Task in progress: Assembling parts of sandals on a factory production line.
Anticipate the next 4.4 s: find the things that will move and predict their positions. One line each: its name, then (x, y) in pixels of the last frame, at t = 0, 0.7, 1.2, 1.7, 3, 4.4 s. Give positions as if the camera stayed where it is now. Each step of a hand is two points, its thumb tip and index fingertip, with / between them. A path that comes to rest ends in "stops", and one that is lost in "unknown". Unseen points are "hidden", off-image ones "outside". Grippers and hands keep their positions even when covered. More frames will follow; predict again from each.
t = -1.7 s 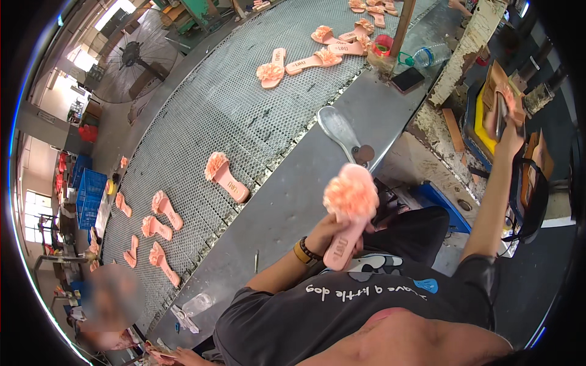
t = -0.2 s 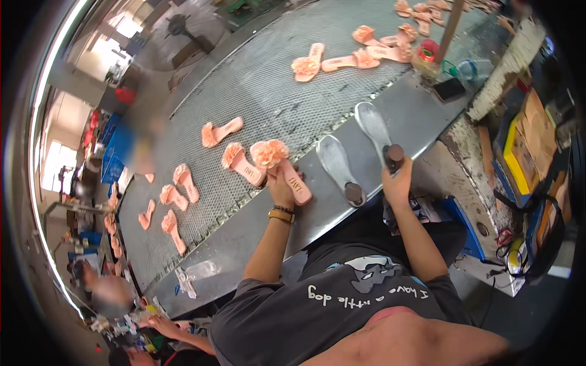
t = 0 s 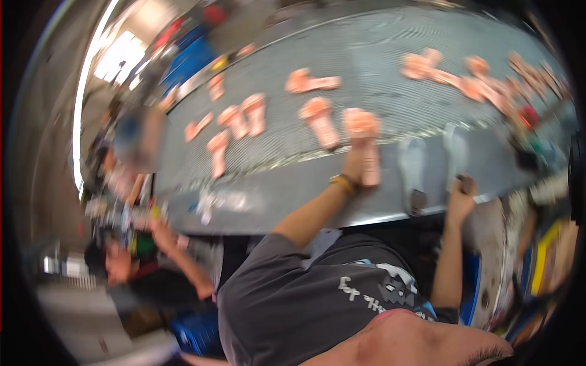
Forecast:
metal shoe last with knob: (457, 156) (443, 115) (449, 115) (453, 114) (482, 230) (541, 238)
pink flower sandal: (363, 142) (358, 145) (361, 146) (370, 144) (522, 217) hidden
left hand: (374, 154)/(372, 148) (371, 140)/(367, 138) (377, 139)/(375, 139) (384, 139)/(380, 138) (459, 219)/(466, 212) (486, 200)/(495, 193)
right hand: (457, 180)/(464, 176) (456, 125)/(458, 116) (462, 120)/(464, 122) (465, 122)/(465, 121) (441, 242)/(464, 236) (512, 252)/(497, 236)

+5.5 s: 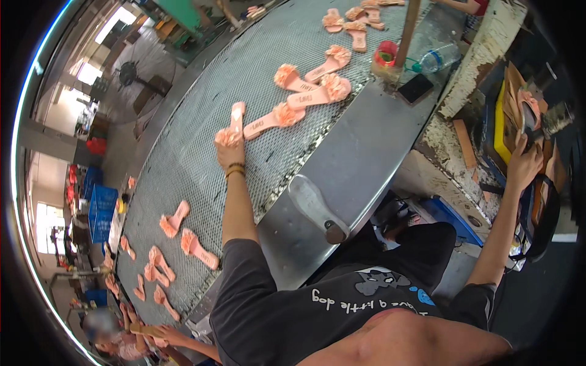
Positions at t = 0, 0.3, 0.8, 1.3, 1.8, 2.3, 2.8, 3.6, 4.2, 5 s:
metal shoe last with knob: (528, 121) (530, 119) (526, 114) (438, 158) (336, 164) stops
metal shoe last with knob: (317, 208) (317, 208) (317, 208) (317, 208) (317, 208) (318, 204) (354, 218) (517, 138) (531, 119) hidden
pink flower sandal: (528, 105) (530, 105) (531, 108) (438, 117) (169, 220) stops
pink flower sandal: (232, 127) (230, 125) (325, 246) (357, 231) (263, 230) (275, 220) (346, 196) (529, 133) (529, 108) hidden
pink flower sandal: (274, 120) (274, 120) (274, 120) (274, 120) (274, 120) (274, 120) (274, 120) (274, 120) (255, 146) (247, 182)
left hand: (242, 136)/(219, 136) (238, 141)/(213, 132) (288, 217)/(317, 207) (348, 220)/(369, 217) (254, 229)/(262, 218) (273, 217)/(276, 210) (355, 208)/(354, 190) (385, 264)/(399, 259) (270, 140)/(266, 125) (258, 194)/(241, 184)
right hand: (522, 136)/(534, 142) (526, 133)/(536, 141) (527, 117)/(533, 127) (440, 169)/(438, 161) (354, 183)/(354, 166) (326, 229)/(325, 220) (360, 234)/(371, 222) (500, 143)/(510, 163) (521, 130)/(540, 135) unknown

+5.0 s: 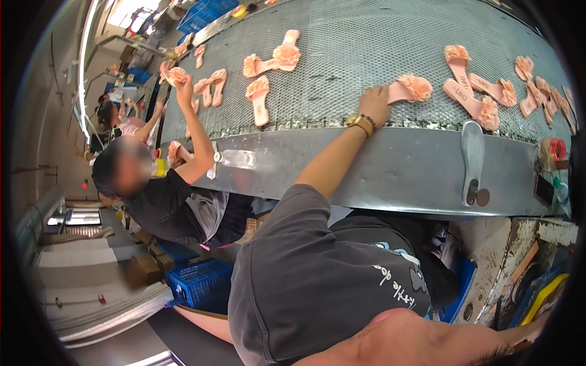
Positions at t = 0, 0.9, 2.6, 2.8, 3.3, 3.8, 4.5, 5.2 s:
metal shoe last with knob: hidden hidden (474, 204) (430, 219) (446, 195) (521, 291) hidden hidden
pink flower sandal: hidden hidden (488, 139) (343, 56) stops
pink flower sandal: (403, 90) (404, 92) (448, 208) (386, 134) (452, 156) (540, 273) hidden hidden
pink flower sandal: (458, 64) (458, 64) (458, 64) (458, 64) (458, 64) (458, 64) (415, 59) (423, 38)
left hand: (390, 108)/(387, 86) (396, 101)/(392, 87) (449, 196)/(461, 194) (388, 135)/(406, 138) (445, 190)/(446, 167) (439, 213)/(455, 212) (431, 74)/(407, 67) (427, 36)/(428, 39)

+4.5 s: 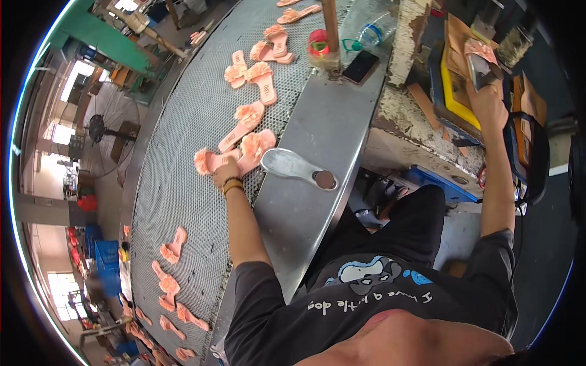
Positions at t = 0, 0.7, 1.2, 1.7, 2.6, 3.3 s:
metal shoe last with knob: (481, 71) (484, 56) (485, 56) (286, 220) (476, 90) (481, 67)
pink flower sandal: (480, 55) (477, 44) (478, 48) (245, 171) (193, 269) (193, 269)
pink flower sandal: (215, 161) (200, 145) (205, 169) (282, 234) (485, 74) hidden
pink flower sandal: (252, 151) (252, 151) (252, 151) (252, 151) (252, 151) (234, 179)
left hand: (229, 156)/(218, 172) (197, 145)/(201, 144) (200, 181)/(211, 164) (285, 229)/(299, 215) (375, 239)/(393, 221) (236, 203)/(224, 181)
right hand: (468, 81)/(489, 94) (485, 70)/(501, 77) (490, 59)/(502, 67) (318, 234)/(313, 226) (465, 104)/(478, 118) (487, 83)/(500, 74)

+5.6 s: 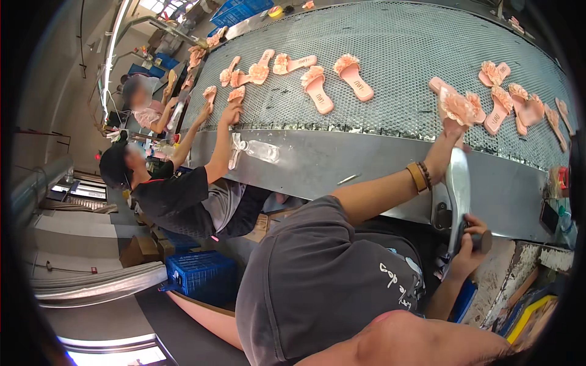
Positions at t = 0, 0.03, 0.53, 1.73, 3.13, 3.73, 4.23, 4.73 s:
metal shoe last with knob: (459, 197) (462, 196) (488, 232) hidden (462, 189) hidden hidden hidden
pink flower sandal: (457, 110) (460, 112) (510, 205) hidden (432, 109) stops
pink flower sandal: (441, 88) (441, 88) (441, 88) (441, 96) (443, 145) hidden hidden hidden
pink flower sandal: (498, 109) (498, 109) (498, 109) (498, 109) (498, 109) (498, 109) (454, 88) (464, 86)
left hand: (457, 138)/(458, 136) (463, 146)/(464, 144) (478, 260)/(494, 231) (455, 102)/(465, 96) (440, 169)/(452, 173) (454, 272)/(472, 281) (454, 111)/(446, 94) (461, 119)/(465, 120)
right hand: (470, 229)/(472, 225) (469, 230)/(471, 226) (459, 254)/(468, 251) unknown

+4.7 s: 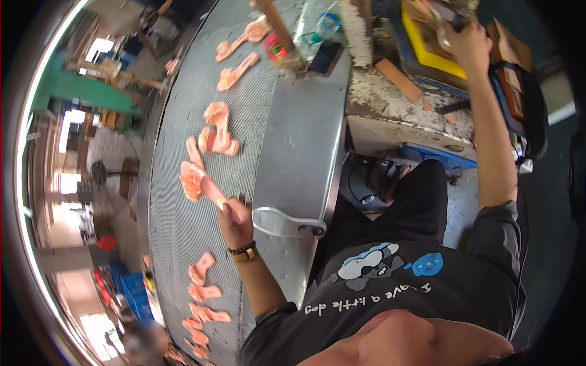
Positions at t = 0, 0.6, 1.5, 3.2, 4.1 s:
metal shoe last with knob: (446, 20) (440, 37) (314, 192) (453, 18) (293, 159)
pink flower sandal: (430, 9) (420, 26) (189, 266) stops
pink flower sandal: (203, 186) (283, 207) (281, 168) (434, 3) (209, 231)
pink flower sandal: (193, 153) (193, 153) (193, 153) (262, 232) (252, 249)
left hand: (224, 205)/(228, 194) (300, 212)/(306, 192) (325, 205)/(314, 178) (214, 231)/(227, 206) (243, 251)/(245, 242)
right hand: (446, 22)/(468, 23) (452, 40)/(446, 36) (329, 230)/(333, 201) (455, 17)/(470, 19) (320, 177)/(314, 158)

